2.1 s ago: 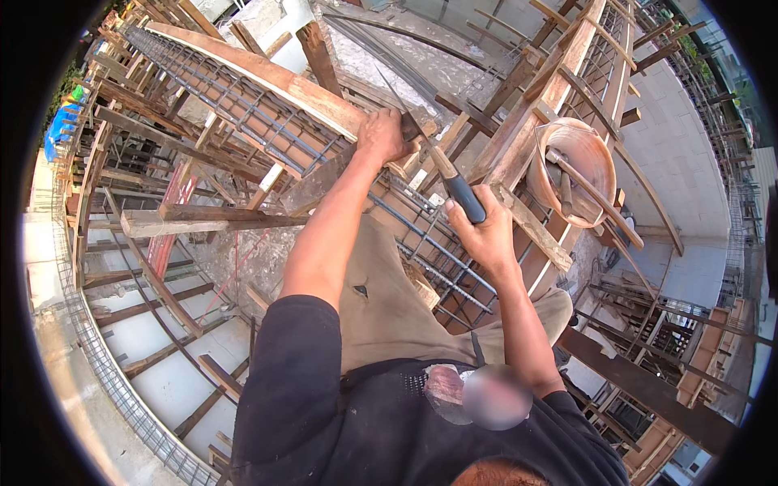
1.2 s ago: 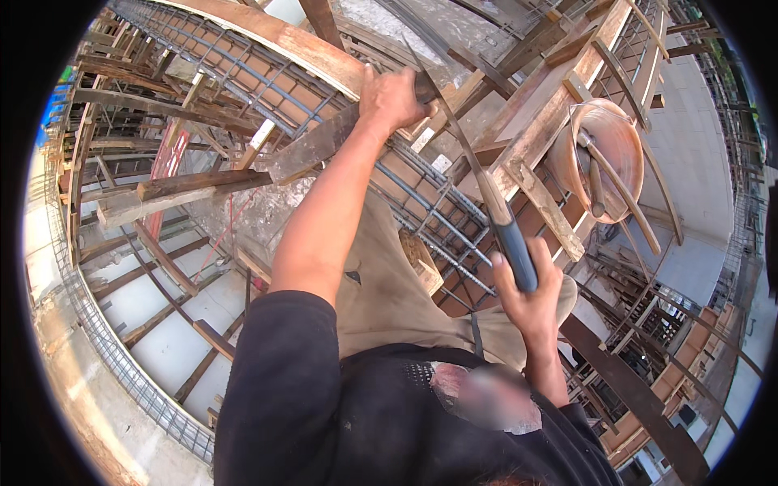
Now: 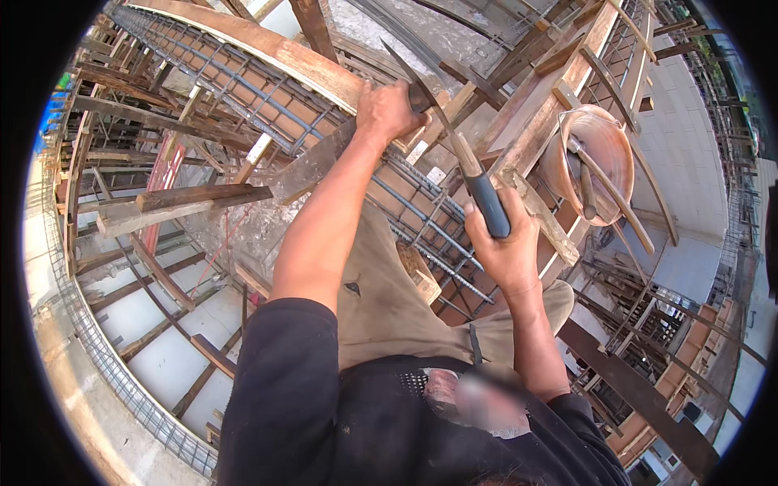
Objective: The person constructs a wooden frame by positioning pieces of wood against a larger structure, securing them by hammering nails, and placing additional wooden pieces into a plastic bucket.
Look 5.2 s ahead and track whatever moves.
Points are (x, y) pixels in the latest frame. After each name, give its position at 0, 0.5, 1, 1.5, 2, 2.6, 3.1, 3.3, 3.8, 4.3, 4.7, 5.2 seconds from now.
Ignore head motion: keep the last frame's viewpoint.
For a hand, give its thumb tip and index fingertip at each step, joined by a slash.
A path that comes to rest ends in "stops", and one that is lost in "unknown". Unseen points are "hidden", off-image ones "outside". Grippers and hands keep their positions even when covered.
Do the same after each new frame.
hand saw with blue handle: (452, 135) (441, 113) (445, 128) (432, 114) (460, 147) (518, 207) (528, 299) (524, 235) (520, 218) (522, 202) (528, 275) (527, 264)
short dark wooden plank: (338, 147) (342, 143) (337, 145) (332, 150) (354, 143) (410, 166) (412, 167) stops
left hand: (424, 121)/(399, 94) (424, 121)/(401, 97) (420, 117)/(396, 94) (421, 123)/(398, 102) (433, 132)/(416, 104) (480, 174)/(475, 142) (487, 179)/(476, 148) stops
right hand: (478, 225)/(496, 224) (459, 184)/(482, 190) (471, 211)/(493, 214) (444, 176)/(464, 178) (456, 231)/(472, 223) (506, 263)/(518, 260) (521, 379)/(533, 374) (525, 311)/(536, 314) (523, 300)/(533, 302) (519, 277)/(531, 279) (524, 355)/(536, 352) (526, 343)/(538, 341)

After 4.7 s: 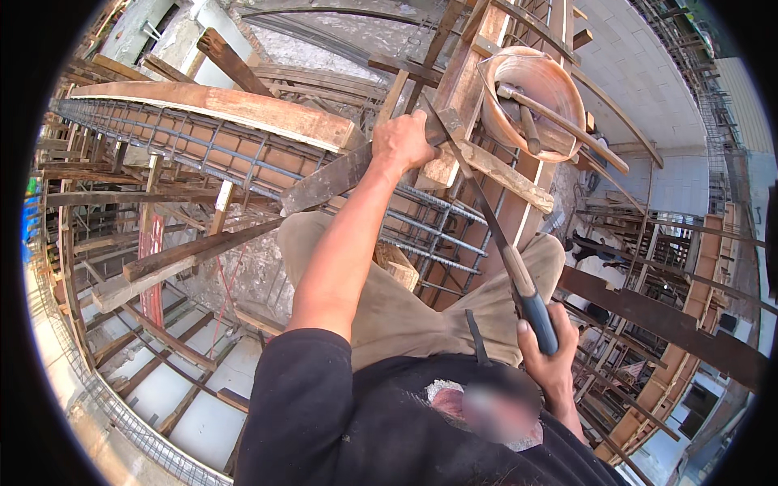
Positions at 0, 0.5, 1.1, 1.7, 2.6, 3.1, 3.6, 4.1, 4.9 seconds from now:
hand saw with blue handle: (496, 231) (491, 220) (462, 142) (458, 166) (457, 141) (452, 144) (459, 161) (463, 172) (480, 200)
right hand: (518, 316)/(531, 309) (516, 302)/(528, 298) (483, 203)/(499, 209) (490, 240)/(506, 239) (482, 209)/(498, 212) (484, 217)/(498, 220) (485, 230)/(499, 232) (489, 245)/(504, 247) (504, 274)/(515, 271)

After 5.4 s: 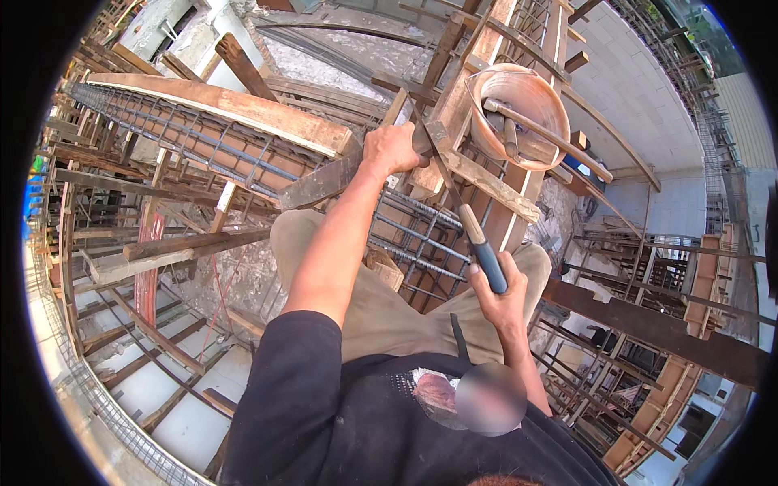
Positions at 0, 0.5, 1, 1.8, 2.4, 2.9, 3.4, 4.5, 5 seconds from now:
hand saw with blue handle: (459, 200) (449, 181) (537, 183) (564, 54) (549, 66) stops
short dark wooden plank: (356, 169) (355, 165) (345, 165) (343, 219) (348, 209) (342, 212) (353, 238) (390, 269) (391, 266)
left hand: (422, 161)/(404, 136) (421, 161)/(401, 136) (419, 162)/(397, 133) (268, 196)/(282, 167) (286, 186)/(300, 159) (285, 176)/(299, 158) (271, 171)/(291, 169) (402, 226)/(403, 227) (403, 224)/(404, 223)
right hand: (473, 271)/(484, 266) (465, 250)/(478, 254) (556, 332)/(555, 317) (563, 90)/(569, 84) (540, 107)/(544, 99) (585, 113)/(589, 100) (409, 295)/(415, 243) (402, 289)/(391, 283) (401, 285)/(391, 278)

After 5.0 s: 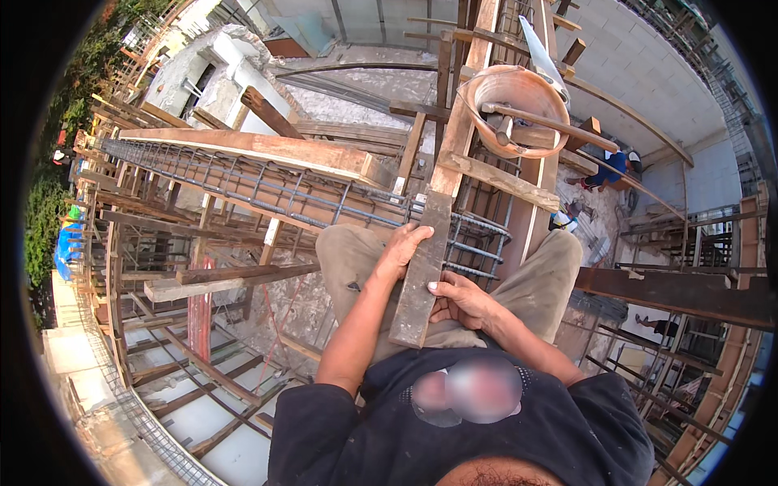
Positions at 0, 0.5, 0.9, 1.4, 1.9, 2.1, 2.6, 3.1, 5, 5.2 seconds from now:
short dark wooden plank: (422, 270) (418, 268) (413, 267) (413, 263) (387, 186) (374, 189) (368, 200) (404, 241) (362, 206) (353, 209)
hatchet with long wooden handle: (551, 124) (551, 124) (551, 124) (551, 124) (551, 124) (551, 124) (539, 110) (581, 217) (442, 224) (464, 209)
left hand: (429, 230)/(432, 231) (424, 229)/(426, 231) (415, 230)/(416, 230) (416, 222)/(416, 225) (388, 194)/(377, 159) (378, 203)/(382, 188) (372, 210)/(356, 180) (423, 261)/(399, 218) (372, 219)/(343, 187) (359, 222)/(329, 191)
right hand: (430, 284)/(423, 281) (425, 283)/(419, 283) (417, 284)/(411, 283) (419, 284)/(411, 275) (525, 174)/(530, 150) (574, 138)/(569, 120) (578, 144)/(575, 133) (526, 248)/(528, 240) (460, 269)/(470, 260) (466, 260)/(475, 253)

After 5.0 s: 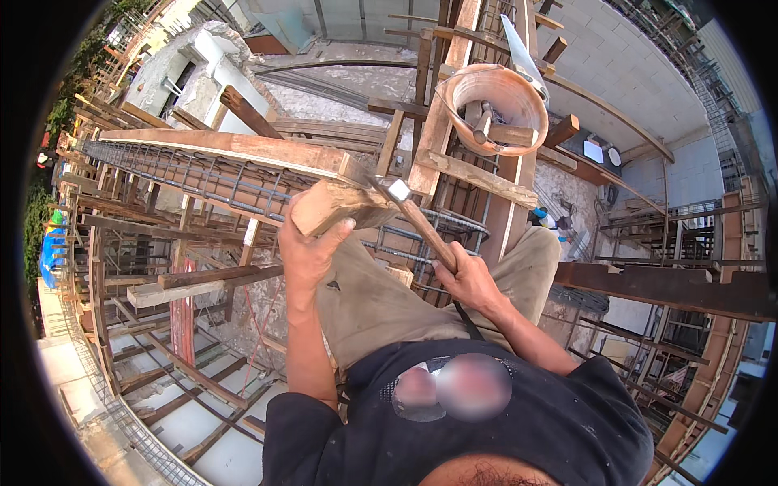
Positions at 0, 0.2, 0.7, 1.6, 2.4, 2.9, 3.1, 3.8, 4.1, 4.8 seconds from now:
short dark wooden plank: (340, 207) (331, 210) (332, 210) (373, 157) (369, 157) (381, 205) (427, 245) (393, 213) (399, 179) (398, 188)
hatchet with long wooden handle: (419, 222) (442, 208) (442, 248) (447, 211) (441, 214) (464, 227) (457, 182) (443, 263) (484, 219) (576, 264)
left hand: (350, 220)/(321, 188) (337, 223)/(307, 192) (341, 223)/(312, 195) (390, 170)/(364, 138) (379, 173)/(355, 139) (401, 226)/(367, 187) (437, 287)/(421, 255) (363, 198)/(332, 136) (396, 210)/(357, 162) (410, 209)/(382, 168)
right hand: (439, 267)/(448, 257) (444, 257)/(454, 250) (428, 270)/(438, 256) (446, 249)/(458, 254) (448, 258)/(460, 256) (453, 282)/(460, 273) (447, 242)/(448, 229) (440, 274)/(451, 247) (468, 274)/(477, 255) (504, 303)/(512, 285)

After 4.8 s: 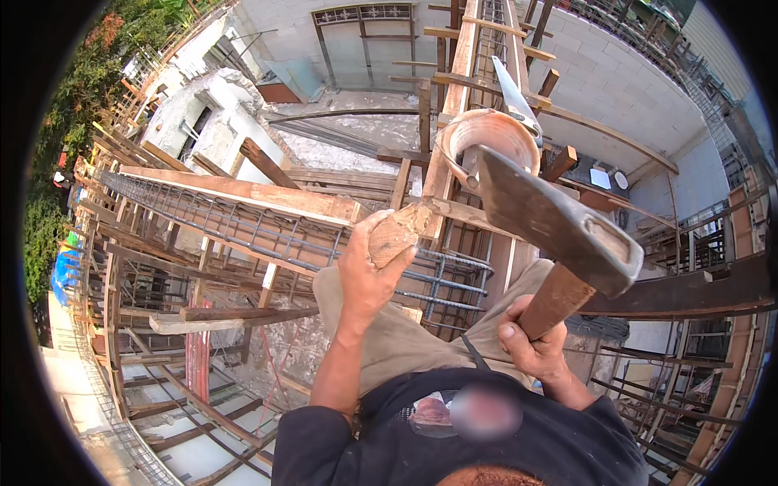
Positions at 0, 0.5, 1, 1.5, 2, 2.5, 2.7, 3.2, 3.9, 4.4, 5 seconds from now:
short dark wooden plank: (400, 231) (402, 222) (408, 221) (410, 219) (414, 219) (409, 218) (410, 220) (407, 219) (401, 222) stops
hatchet with long wooden handle: (564, 286) (573, 310) (600, 332) (540, 271) (505, 260) (483, 251) (594, 319) (604, 311) (470, 255) (471, 255) (477, 254)
left hand: (411, 249)/(385, 214) (419, 236)/(394, 203) (423, 236)/(396, 203) (426, 233)/(400, 198) (429, 233)/(403, 199) (425, 232)/(400, 198) (425, 232)/(401, 200) (424, 234)/(401, 201) (418, 234)/(394, 201) stops
right hand: (497, 327)/(505, 311) (494, 322)/(501, 311) (497, 323)/(504, 318) (484, 312)/(493, 301) (492, 309)/(499, 310) (469, 307)/(478, 311) (490, 313)/(505, 307) (497, 308)/(505, 313) (467, 309)/(482, 308) (474, 312)/(479, 298) (464, 312)/(479, 313)

